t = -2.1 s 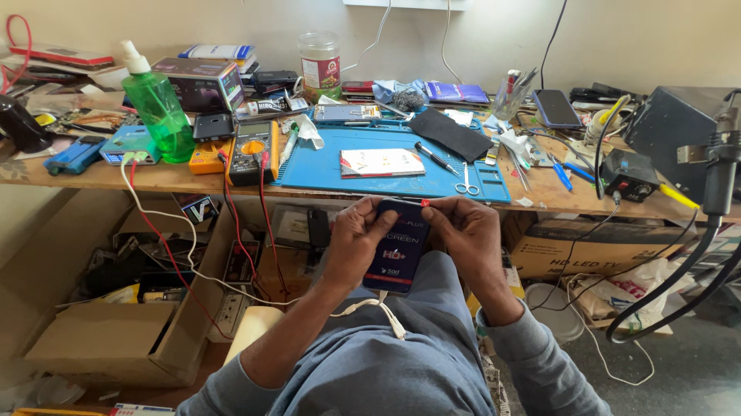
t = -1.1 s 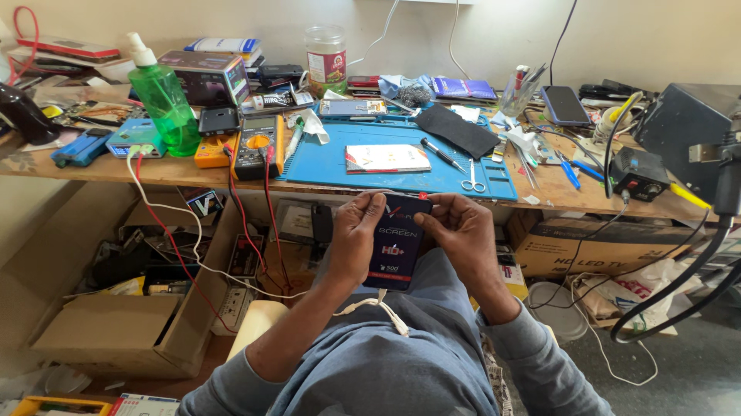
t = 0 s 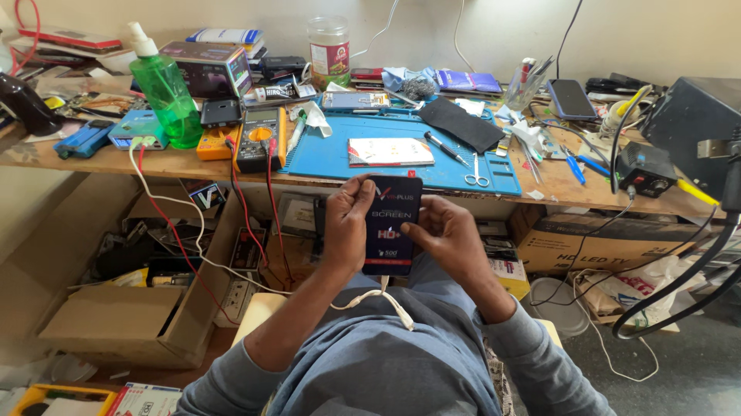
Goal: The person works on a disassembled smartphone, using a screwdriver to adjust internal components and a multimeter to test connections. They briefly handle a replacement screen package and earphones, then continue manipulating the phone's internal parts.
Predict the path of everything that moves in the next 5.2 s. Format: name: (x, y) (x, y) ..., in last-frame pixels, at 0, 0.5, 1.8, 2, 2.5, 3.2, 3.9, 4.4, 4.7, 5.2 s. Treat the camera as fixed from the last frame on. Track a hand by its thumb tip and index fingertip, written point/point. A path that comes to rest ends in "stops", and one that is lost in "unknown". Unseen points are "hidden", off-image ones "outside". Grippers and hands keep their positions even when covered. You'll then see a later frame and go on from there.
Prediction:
smartphone with open back and printed screen film: (391, 225) (404, 208) (399, 184) (396, 185) (374, 164) (320, 130) (368, 128) (370, 134) (368, 135) (365, 128)
black and silver precision screwdriver: (446, 149) (446, 149) (446, 149) (446, 149) (446, 149) (446, 149) (446, 149) (446, 149) (446, 149) (418, 109)
white charging cable: (229, 270) (229, 270) (229, 270) (229, 270) (231, 276) (169, 163) stops
left hand: (370, 182)/(387, 181) (392, 222)/(404, 208) (384, 214)/(389, 200) (392, 211)/(396, 193) (378, 192)/(381, 176) (317, 151)/(326, 147) (346, 144)/(342, 119) (346, 149)/(349, 125) (359, 154)/(359, 129) (346, 141)/(341, 124)
right hand: (405, 226)/(404, 203) (424, 203)/(415, 197) (413, 224)/(409, 206) (408, 224)/(405, 202) (394, 233)/(387, 233) (361, 155)/(352, 146) (381, 144)/(371, 129) (384, 147)/(381, 116) (428, 117)/(428, 108) (403, 97)/(407, 95)

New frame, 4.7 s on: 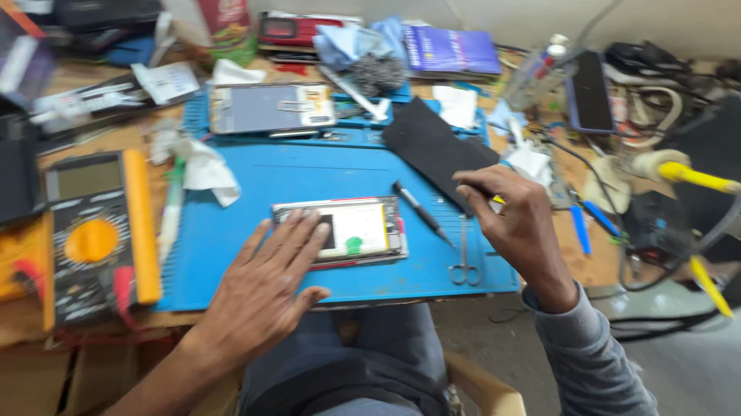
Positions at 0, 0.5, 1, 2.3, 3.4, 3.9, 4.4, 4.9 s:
smartphone with open back and printed screen film: (338, 231) (335, 230) (323, 225) (340, 230) (342, 229) (344, 230) (343, 228) (338, 225)
black and silver precision screwdriver: (423, 214) (405, 124) (318, 69) (348, 147) (341, 163) (343, 163) (333, 169) (292, 169)
left hand: (329, 288)/(322, 224) (303, 283)/(284, 220) (287, 267)/(262, 214) (310, 191)/(306, 186) (307, 249)/(303, 219) (308, 251)/(304, 222) stops
right hand: (448, 198)/(449, 176) (400, 142)/(405, 133) (312, 89)/(318, 73) (344, 156)/(354, 136) (343, 169)/(349, 150) (345, 172)/(349, 152) (329, 187)/(333, 160) (297, 188)/(284, 138)

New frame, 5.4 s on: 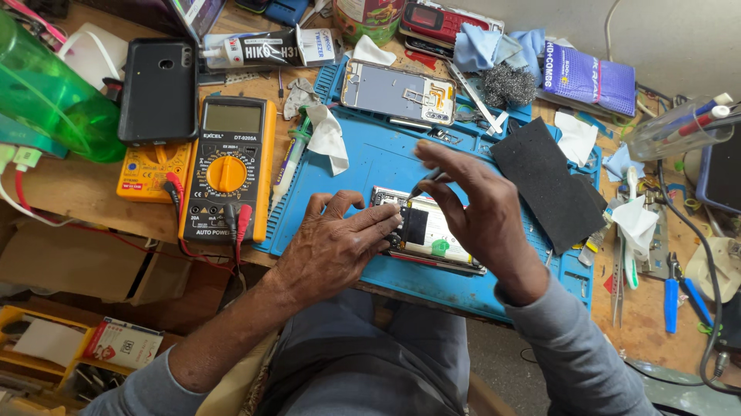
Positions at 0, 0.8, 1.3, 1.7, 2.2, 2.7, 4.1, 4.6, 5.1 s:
black and silver precision screwdriver: (428, 179) (425, 172) (447, 162) (463, 158) (464, 194) (461, 211) (422, 230) (414, 237) (437, 228)
left hand: (385, 246)/(396, 218) (386, 245)/(398, 218) (387, 245)/(398, 215) (387, 246)/(393, 212) (383, 249)/(392, 229) (379, 251)/(393, 235) (385, 253)/(390, 190) stops
right hand: (419, 185)/(426, 141) (408, 188)/(412, 137) (429, 172)/(448, 119) (444, 167)/(471, 119) (453, 196)/(491, 148) (453, 216)/(483, 171) (410, 249)/(417, 211) (415, 241)/(419, 206) (416, 244)/(423, 203)

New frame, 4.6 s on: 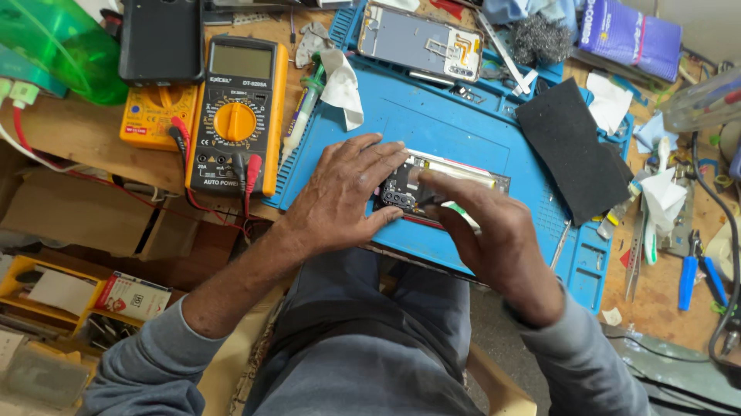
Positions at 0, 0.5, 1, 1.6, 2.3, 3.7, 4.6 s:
black and silver precision screwdriver: (431, 199) (456, 190) (436, 192) (436, 196) (512, 31) (455, 158) (407, 179)
left hand: (396, 215)/(403, 147) (390, 215)/(406, 149) (385, 209)/(403, 152) (386, 207)/(402, 149) (380, 195)/(393, 134) (365, 177)/(390, 162) (385, 208)/(401, 160)
right hand: (431, 203)/(439, 164) (432, 207)/(442, 161) (426, 203)/(437, 156) (424, 212)/(432, 165) (495, 39)/outside (443, 161)/(479, 112) (393, 189)/(394, 147)

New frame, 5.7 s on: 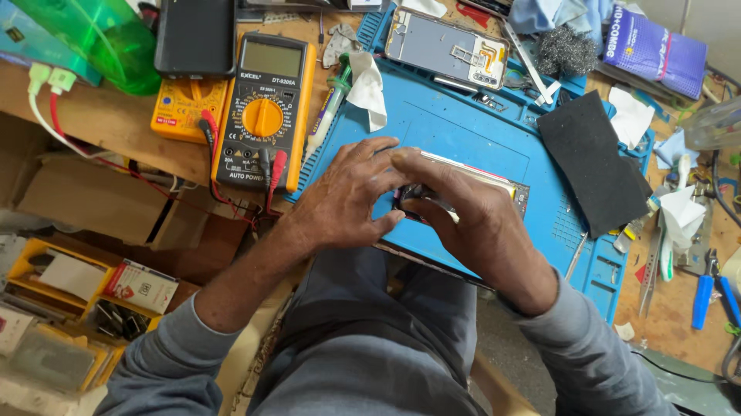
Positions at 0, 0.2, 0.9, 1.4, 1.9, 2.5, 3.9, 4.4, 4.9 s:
smartphone with open back and printed screen film: (461, 194) (451, 190) (464, 191) (460, 182) (458, 182) (458, 181) (456, 181) (456, 183) (457, 177)
black and silver precision screwdriver: (412, 192) (456, 161) (521, 26) (504, 79) (483, 115) (485, 116) (447, 116) (438, 118) (448, 106)
left hand: (400, 211)/(418, 166) (399, 209)/(421, 160) (398, 207)/(417, 144) (393, 188)/(404, 134) (394, 184)/(406, 134) (399, 188)/(410, 134) (410, 201)/(411, 135) (406, 200)/(414, 158) (407, 201)/(417, 161)
right hand: (409, 199)/(408, 153) (447, 166)/(469, 110) (517, 25)/outside (513, 69)/(552, 20) (485, 109)/(514, 70) (486, 110)/(515, 71) (428, 130)/(442, 67) (428, 122)/(438, 58) (420, 128)/(431, 64)

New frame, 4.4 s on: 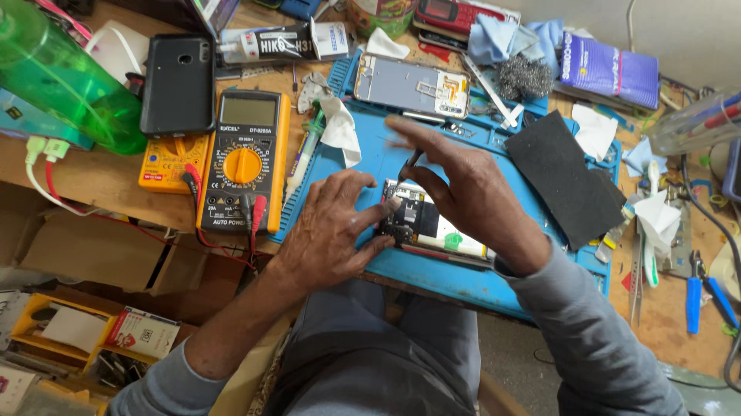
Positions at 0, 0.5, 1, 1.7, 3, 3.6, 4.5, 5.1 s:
black and silver precision screwdriver: (409, 165) (417, 153) (414, 170) (486, 61) (455, 173) (451, 173) (457, 183) (455, 184)
left hand: (390, 240)/(394, 200) (390, 241)/(396, 203) (390, 244)/(394, 204) (384, 235)/(381, 180) (369, 213)/(377, 184) (366, 218)/(388, 191) (393, 236)/(389, 164) (393, 236)/(389, 166)
right hand: (401, 169)/(402, 114) (395, 174)/(398, 119) (394, 182)/(396, 126) (467, 66)/(508, 15) (451, 178)/(477, 139) (446, 176)/(473, 137) (449, 189)/(478, 149) (446, 189)/(476, 149)

